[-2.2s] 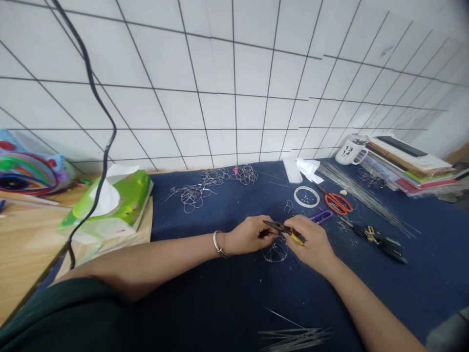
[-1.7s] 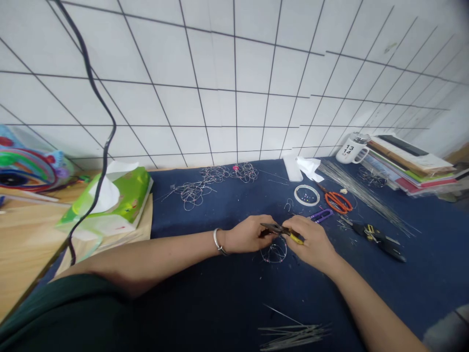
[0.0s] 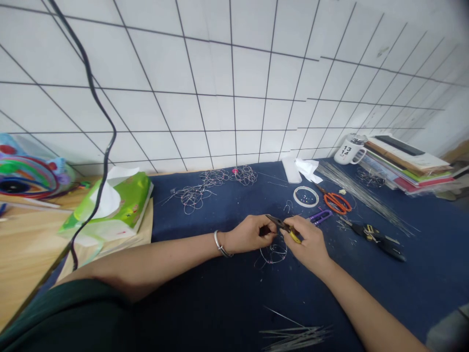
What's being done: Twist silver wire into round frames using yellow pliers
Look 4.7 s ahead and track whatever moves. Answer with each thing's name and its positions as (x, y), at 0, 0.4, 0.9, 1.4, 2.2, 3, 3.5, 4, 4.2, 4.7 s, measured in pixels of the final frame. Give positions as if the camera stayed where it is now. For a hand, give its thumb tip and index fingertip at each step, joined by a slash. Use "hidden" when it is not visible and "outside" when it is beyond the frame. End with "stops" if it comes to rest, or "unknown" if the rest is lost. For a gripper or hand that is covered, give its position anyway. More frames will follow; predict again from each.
yellow-handled pliers: (286, 228) (286, 227) (284, 230) (286, 229) (294, 224) (293, 225) (292, 225) (288, 228) (288, 229) (289, 224)

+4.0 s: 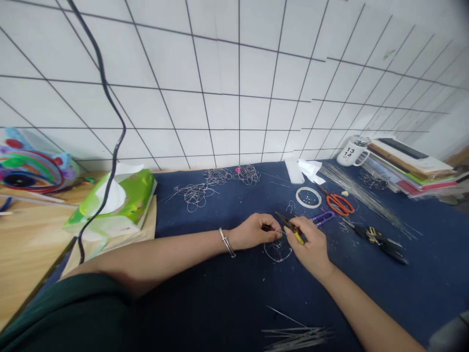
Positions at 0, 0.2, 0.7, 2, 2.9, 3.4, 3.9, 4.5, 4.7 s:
yellow-handled pliers: (292, 228) (292, 229) (293, 225) (306, 244) (306, 242) (307, 252) (309, 251) (308, 254) (309, 255)
left hand: (281, 236)/(280, 236) (281, 237)/(281, 237) (281, 239)/(281, 238) (281, 239)/(280, 241) (282, 241)/(282, 242) (284, 240)/(282, 241) (285, 244)/(283, 245) stops
right hand: (291, 231)/(289, 230) (290, 231)/(288, 230) (290, 228)/(288, 226) (309, 246)/(306, 237) (315, 244)/(305, 237) (307, 255)/(307, 249) (310, 255)/(307, 244) (309, 259)/(310, 253) (310, 260)/(311, 253)

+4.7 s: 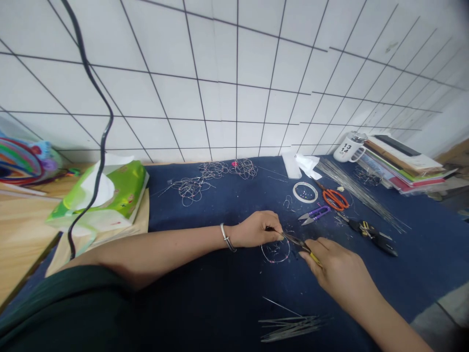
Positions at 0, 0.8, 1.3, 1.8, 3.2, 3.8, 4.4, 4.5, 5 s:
right hand: (307, 253)/(307, 247) (310, 250)/(307, 239) (311, 251)/(306, 242) (305, 256)/(303, 249) (315, 249)/(306, 241) (306, 254)/(306, 247) (306, 258)/(306, 259) (307, 259)/(308, 260) (305, 258)/(313, 268)

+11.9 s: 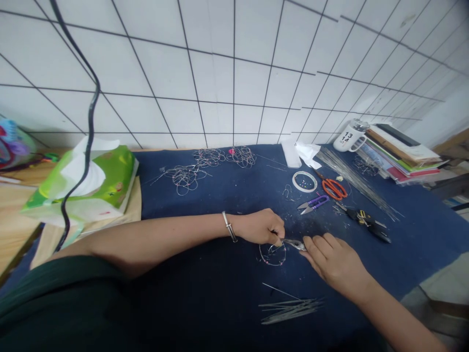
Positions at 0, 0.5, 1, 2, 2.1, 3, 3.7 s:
yellow-handled pliers: (306, 247) (305, 252) (305, 253) (304, 249) (304, 249) (312, 237) (300, 226)
left hand: (281, 245)/(277, 246) (283, 243)/(279, 244) (283, 244)/(280, 245) (281, 244)/(279, 245) (282, 244)/(278, 246) (283, 241)/(278, 246) (282, 234)/(280, 240)
right hand: (307, 254)/(304, 241) (306, 259)/(304, 247) (306, 262)/(304, 249) (305, 256)/(302, 243) (306, 256)/(303, 244) (306, 244)/(305, 232) (295, 232)/(292, 232)

